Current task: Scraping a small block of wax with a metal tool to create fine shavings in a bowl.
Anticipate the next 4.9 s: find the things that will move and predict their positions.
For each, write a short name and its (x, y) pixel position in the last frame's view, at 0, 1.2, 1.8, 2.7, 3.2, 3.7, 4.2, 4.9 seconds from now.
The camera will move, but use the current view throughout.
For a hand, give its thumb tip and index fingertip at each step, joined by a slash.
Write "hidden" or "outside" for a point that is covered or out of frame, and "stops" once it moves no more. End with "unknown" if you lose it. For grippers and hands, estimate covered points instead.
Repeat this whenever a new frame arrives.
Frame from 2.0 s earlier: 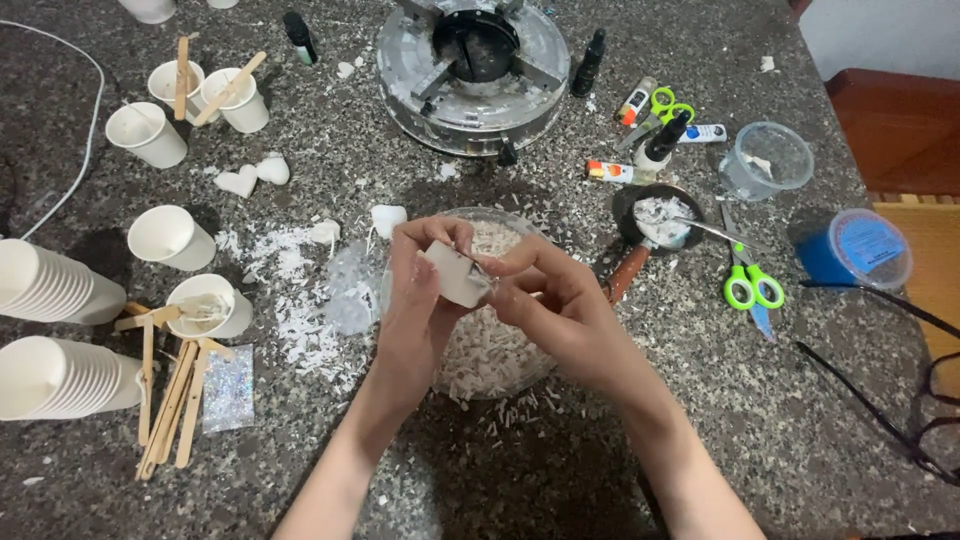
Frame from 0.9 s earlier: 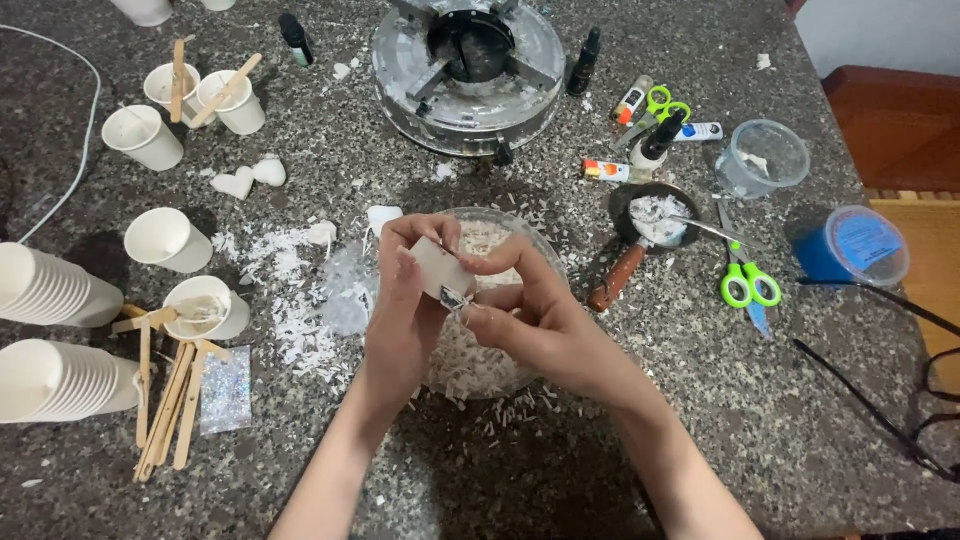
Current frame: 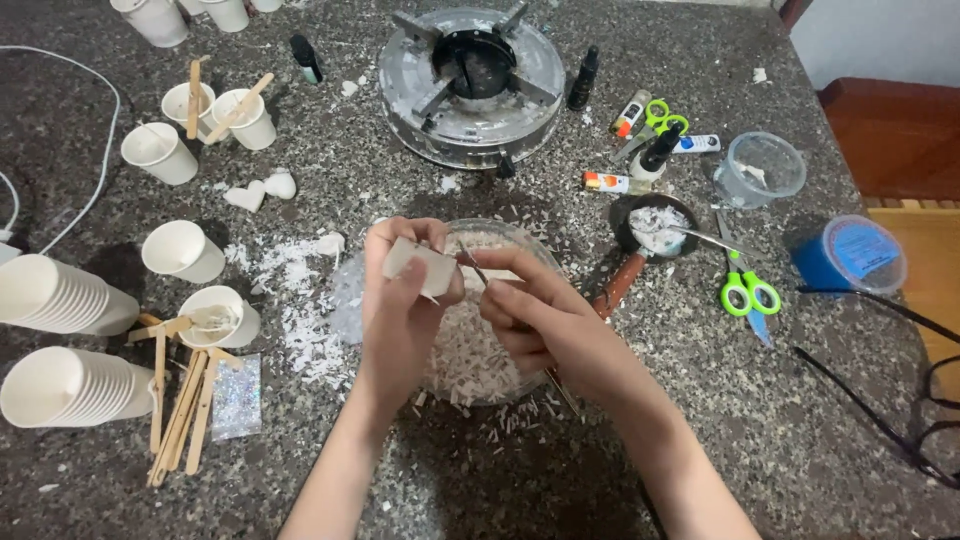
round white wax block: (420, 268) (444, 279) (446, 279) (433, 261) (432, 275) stops
thin metal scraping tool: (477, 270) (450, 304) (463, 286) (478, 281) (461, 299) (451, 310) stops
left hand: (424, 262)/(423, 243) (411, 259)/(433, 252) (420, 258)/(438, 251) (441, 281)/(419, 246) (421, 281)/(415, 245) (414, 270)/(403, 241) (416, 269)/(406, 243) (406, 266)/(398, 246)
right hand: (495, 284)/(469, 269) (471, 309)/(470, 322) (483, 296)/(481, 308) (484, 295)/(478, 233) (475, 307)/(466, 276) (467, 315)/(457, 263) (472, 317)/(459, 264) (479, 323)/(459, 272)

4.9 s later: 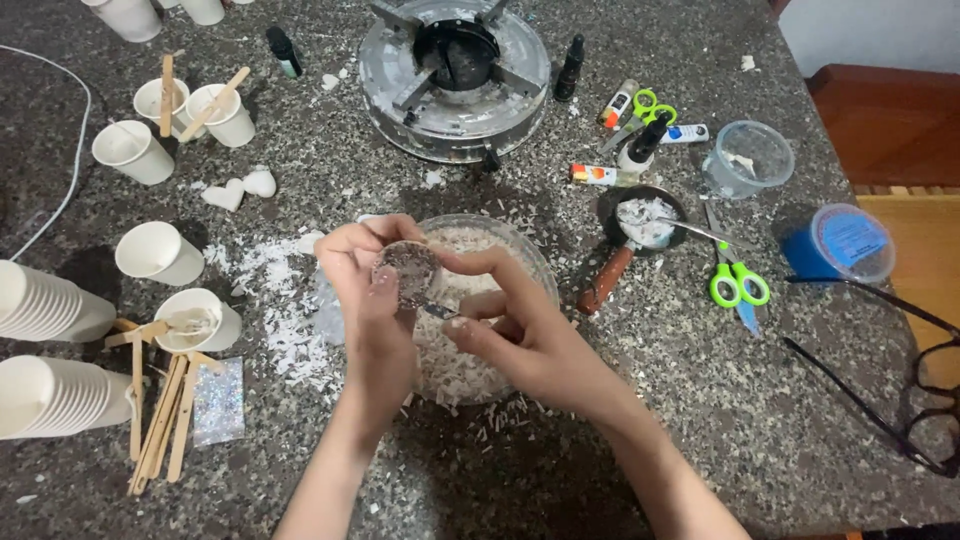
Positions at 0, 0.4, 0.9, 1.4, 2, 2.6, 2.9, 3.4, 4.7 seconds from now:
round white wax block: (405, 272) (409, 271) (407, 271) (401, 255) (409, 269) (419, 290) stops
thin metal scraping tool: (438, 310) (440, 298) (442, 300) (488, 249) (438, 300) (446, 297) (449, 286) (432, 320) (434, 305)
left hand: (383, 266)/(376, 246) (385, 268)/(378, 243) (382, 263)/(377, 238) (397, 251)/(383, 216) (355, 242)/(407, 257) (375, 260)/(424, 271) (372, 256)/(426, 266) (369, 263)/(405, 263) (374, 263)/(412, 266)
right hand: (462, 324)/(439, 272) (463, 308)/(443, 275) (460, 316)/(442, 269) (488, 272)/(469, 236) (454, 306)/(438, 252) (454, 310)/(442, 273) (463, 298)/(449, 279) (446, 326)/(433, 260) (452, 308)/(437, 268)

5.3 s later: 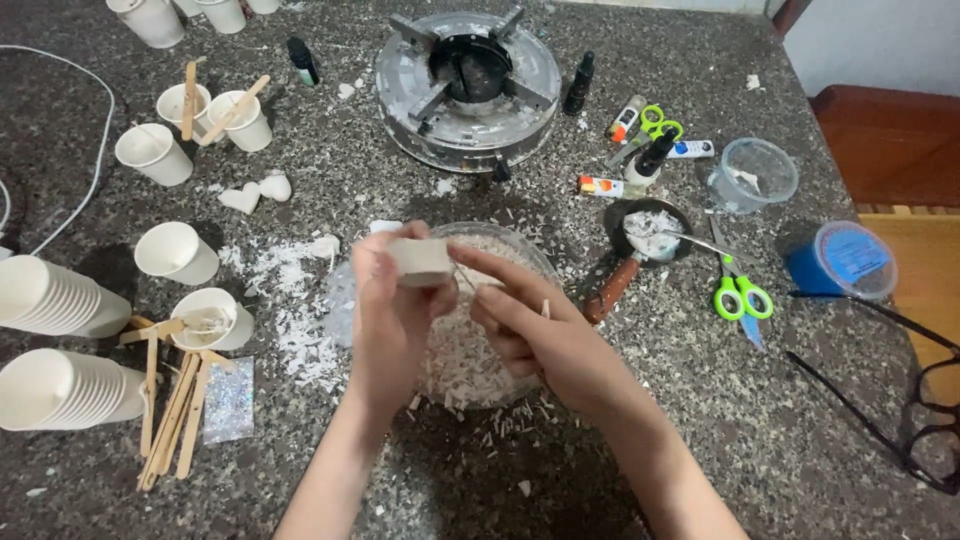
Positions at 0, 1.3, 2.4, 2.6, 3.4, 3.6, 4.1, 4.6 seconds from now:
round white wax block: (422, 261) (420, 268) (430, 280) (435, 281) stops
thin metal scraping tool: (468, 282) (474, 280) (451, 308) (456, 309) (468, 286) (450, 307) (460, 296) (473, 280)
left hand: (409, 256)/(417, 243) (387, 254)/(417, 244) (426, 266)/(434, 258) (422, 265)/(433, 260) (417, 268)/(439, 262) (403, 263)/(429, 254) stops
right hand: (485, 293)/(453, 258) (494, 293)/(471, 283) (465, 320)/(458, 261) (463, 322)/(448, 271) (487, 297)/(465, 281) (470, 316)/(450, 271) (472, 313)/(461, 288) (485, 292)/(467, 278)

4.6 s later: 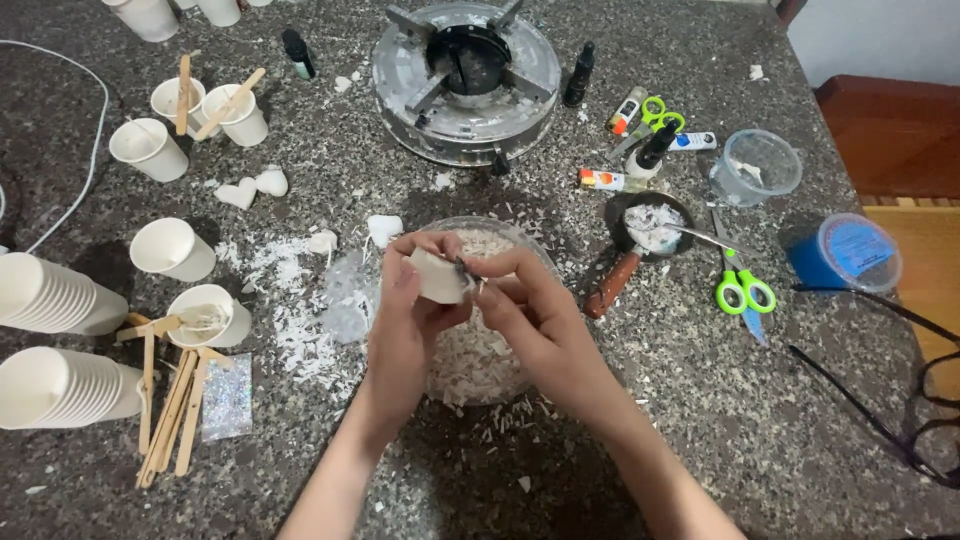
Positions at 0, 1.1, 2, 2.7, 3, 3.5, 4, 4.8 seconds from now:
round white wax block: (438, 276) (426, 277) (428, 281) (419, 281) (422, 280) stops
thin metal scraping tool: (473, 278) (438, 300) (450, 290) (472, 277) (436, 314) (435, 315) (445, 304) (453, 298)
right hand: (484, 290)/(467, 276) (463, 304)/(457, 317) (471, 295)/(467, 314) (487, 296)/(480, 297) (458, 327)/(454, 331) (456, 326)/(457, 337) (468, 311)/(465, 327) (475, 304)/(472, 321)

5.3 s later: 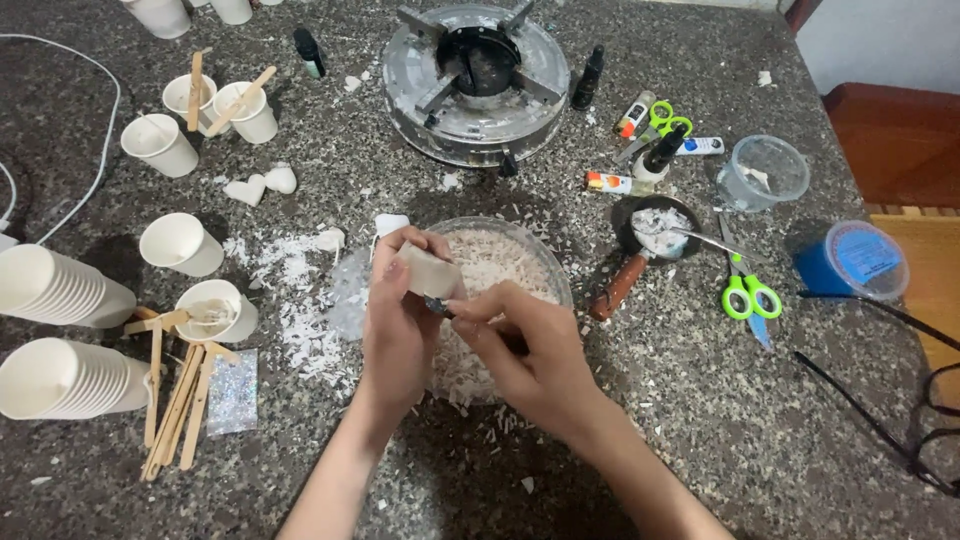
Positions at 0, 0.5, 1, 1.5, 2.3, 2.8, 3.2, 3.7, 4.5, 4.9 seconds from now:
thin metal scraping tool: (441, 307) (444, 308) (440, 308) (443, 303) (451, 297) (459, 293) (465, 290) (485, 263) (450, 309) (448, 307)
left hand: (405, 262)/(430, 248) (404, 264)/(427, 247) (409, 266)/(432, 250) (407, 264)/(429, 250) (408, 263)/(436, 251) (413, 264)/(439, 255) (415, 265)/(442, 257) (417, 268)/(447, 263) (411, 267)/(437, 251) (413, 268)/(434, 253)
right hand: (460, 320)/(458, 328) (465, 318)/(462, 326) (463, 319)/(460, 327) (467, 308)/(463, 326) (479, 304)/(471, 319) (479, 301)/(474, 313) (486, 299)/(482, 306) (508, 282)/(498, 286) (473, 321)/(472, 325) (471, 317)/(475, 334)

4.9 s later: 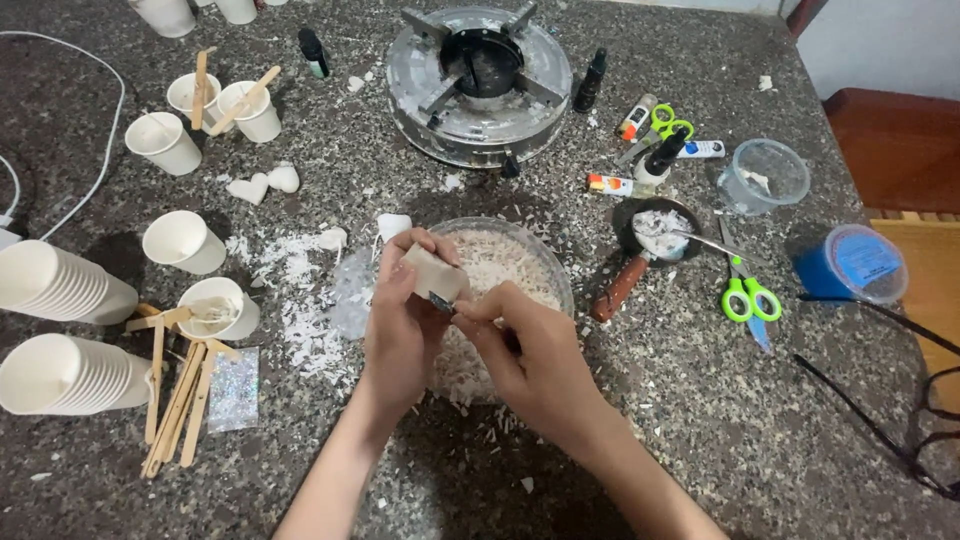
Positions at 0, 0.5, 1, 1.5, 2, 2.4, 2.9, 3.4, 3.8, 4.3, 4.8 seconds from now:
round white wax block: (435, 274) (437, 275) (438, 275) (441, 277) (443, 277) (442, 274) (421, 266) (417, 271) (417, 267) (419, 269) (426, 265)
thin metal scraping tool: (446, 305) (451, 299) (459, 293) (465, 290) (468, 287) (466, 285) (476, 286) (481, 279) (480, 278) (481, 295) (479, 296)
left hand: (411, 266)/(432, 250) (415, 264)/(437, 250) (416, 264)/(438, 253) (414, 268)/(439, 258) (417, 266)/(443, 261) (414, 262)/(441, 258) (396, 247)/(421, 241) (429, 267)/(432, 249) (444, 280)/(424, 247) (463, 281)/(425, 245) (459, 287)/(440, 248)
right hand: (468, 314)/(472, 332) (473, 305)/(475, 324) (479, 300)/(478, 316) (484, 301)/(484, 316) (488, 296)/(484, 308) (484, 297)/(484, 303) (498, 299)/(486, 302) (498, 295)/(492, 284) (495, 294)/(491, 285) (492, 302)/(486, 290) (494, 307)/(497, 293)

